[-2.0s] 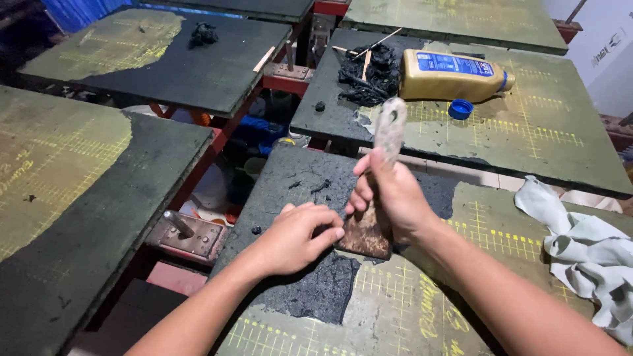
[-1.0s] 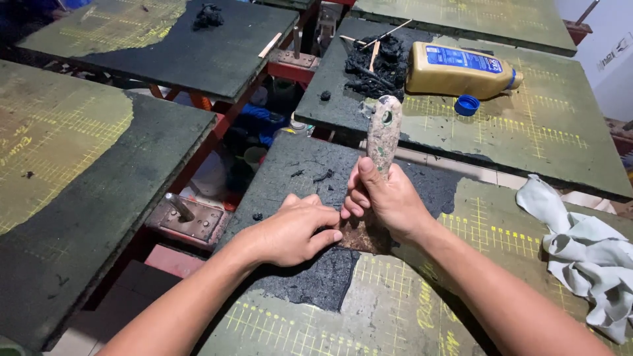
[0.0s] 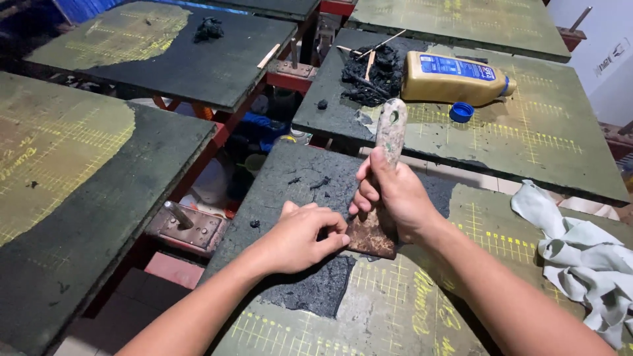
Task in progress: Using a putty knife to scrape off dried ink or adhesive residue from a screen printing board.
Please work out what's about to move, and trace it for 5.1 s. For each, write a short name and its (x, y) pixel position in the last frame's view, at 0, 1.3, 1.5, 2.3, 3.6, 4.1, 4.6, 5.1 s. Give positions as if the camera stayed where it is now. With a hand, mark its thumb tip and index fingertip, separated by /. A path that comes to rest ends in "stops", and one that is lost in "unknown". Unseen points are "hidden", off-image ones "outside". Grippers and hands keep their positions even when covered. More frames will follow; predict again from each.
left hand: (343, 236)/(337, 244) (348, 243)/(342, 250) (347, 248)/(338, 253) (340, 233)/(341, 239) (339, 239)/(331, 248) (338, 235)/(328, 245) (340, 222)/(338, 230) (342, 227)/(336, 240)
right hand: (374, 146)/(355, 178) (371, 150)/(353, 187) (370, 157)/(352, 193) (363, 152)/(349, 184) (360, 160)/(345, 194) (376, 150)/(340, 168) (382, 150)/(359, 151) (511, 224)/(510, 176)

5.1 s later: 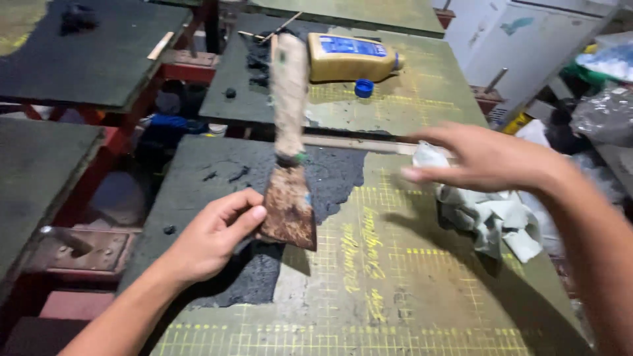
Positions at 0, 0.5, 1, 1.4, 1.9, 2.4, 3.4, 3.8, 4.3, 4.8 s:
rusty putty knife with pale handle: (289, 153) (279, 145) (275, 147) (265, 140) (310, 158) (328, 172) (325, 185) (333, 173) (319, 183) (315, 172)
white cloth rag: (480, 210) (516, 291) (433, 206) stops
left hand: (264, 210)/(260, 224) (254, 205)/(253, 220) (251, 204)/(250, 220) (242, 197)/(251, 204) (270, 204)/(274, 209) (273, 243)/(276, 242) (270, 243)/(265, 244) (269, 247)/(260, 248) (262, 247)/(257, 247) (253, 214)/(246, 220)
right hand: (407, 176)/(403, 137) (573, 308)/(601, 313) (470, 154)/(466, 145) (368, 95)/(341, 123) (300, 116)/(295, 126) (316, 123)/(314, 138) (322, 131)/(327, 152) (338, 115)/(335, 136) (321, 124)/(319, 145) (317, 123)/(324, 142)

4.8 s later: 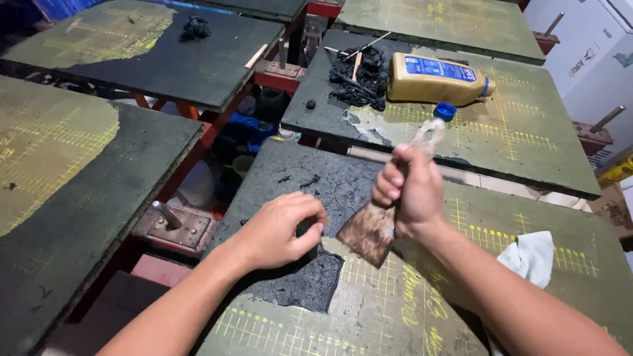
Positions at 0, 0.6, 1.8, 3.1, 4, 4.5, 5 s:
rusty putty knife with pale handle: (390, 196) (380, 202) (376, 191) (428, 234) (420, 249) (426, 251) (416, 252)
left hand: (322, 227)/(315, 231) (337, 235)/(340, 239) (329, 235)/(323, 247) (334, 268)/(346, 260) (333, 266)/(332, 269) (333, 269)/(331, 271) (325, 263)/(345, 242)
right hand: (401, 147)/(404, 168) (387, 147)/(381, 167) (379, 136)/(352, 154) (463, 208)/(457, 213) (451, 232)/(440, 236) (458, 222)/(443, 235) (437, 229)/(433, 234)

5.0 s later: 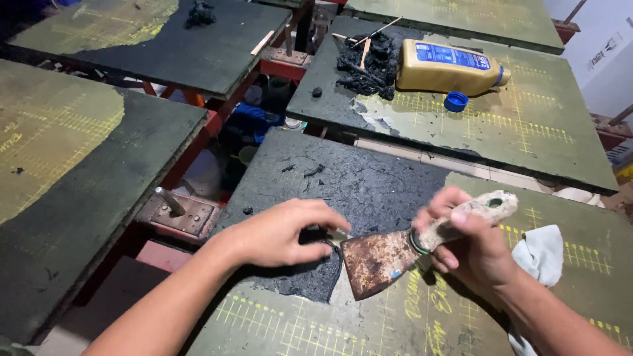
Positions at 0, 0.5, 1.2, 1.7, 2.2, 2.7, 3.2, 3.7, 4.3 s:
rusty putty knife with pale handle: (423, 240) (439, 234) (424, 245) (422, 253) (432, 258) (437, 242) (421, 240) stops
left hand: (330, 250)/(350, 230) (335, 257)/(352, 255) (335, 257)/(338, 260) (333, 257)/(334, 260) (331, 243)/(350, 218) (340, 252)/(335, 252) (336, 248)/(332, 249) (337, 248)/(329, 251) (336, 249)/(324, 250)
right hand: (446, 218)/(441, 222) (432, 223)/(414, 228) (408, 239)/(404, 242) (402, 247)/(404, 250) (424, 251)/(419, 260) (426, 237)/(422, 241) (409, 237)/(404, 231) (410, 239)/(410, 239) (405, 236)/(406, 233)

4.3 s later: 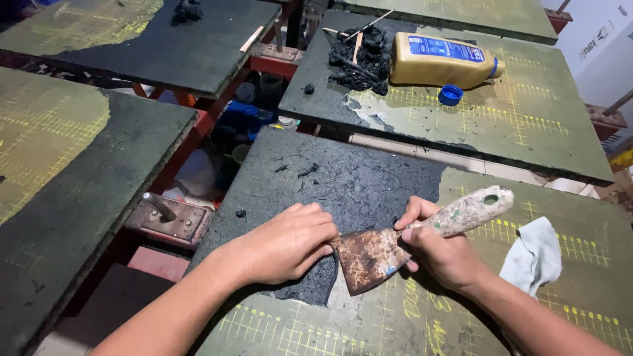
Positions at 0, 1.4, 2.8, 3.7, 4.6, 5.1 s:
rusty putty knife with pale handle: (415, 237) (431, 236) (418, 245) (426, 259) (425, 248) (420, 259)
left hand: (332, 250)/(320, 251) (332, 263)/(341, 263) (328, 261)/(327, 265) (330, 262)/(326, 263) (328, 267)/(345, 258) (325, 267)/(330, 266)
right hand: (402, 234)/(403, 231) (422, 230)/(421, 231) (404, 242)/(407, 244) (415, 258)/(414, 258) (413, 241)/(412, 243) (409, 253)/(407, 253)

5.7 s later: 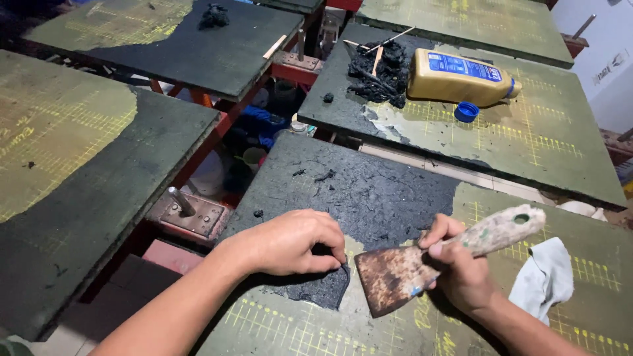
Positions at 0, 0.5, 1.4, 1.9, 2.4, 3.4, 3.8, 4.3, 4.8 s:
rusty putty knife with pale handle: (438, 258) (438, 266) (441, 255) (433, 255) (430, 253) (426, 251) (425, 250) (442, 246) (447, 259)
left hand: (338, 266)/(337, 266) (339, 267)/(337, 269) (335, 270)/(338, 267) (335, 271)/(336, 268) (335, 276)/(343, 262) (332, 265)/(336, 261) (332, 263)/(333, 261) (336, 265)/(359, 245) (333, 279)/(345, 279)
right hand: (432, 251)/(431, 253) (428, 263)/(424, 263) (433, 246)/(429, 248) (420, 239)/(422, 249) (418, 244)/(416, 244) (413, 239)/(413, 243) (412, 237)/(411, 243) (436, 235)/(433, 236) (435, 254)/(417, 245)

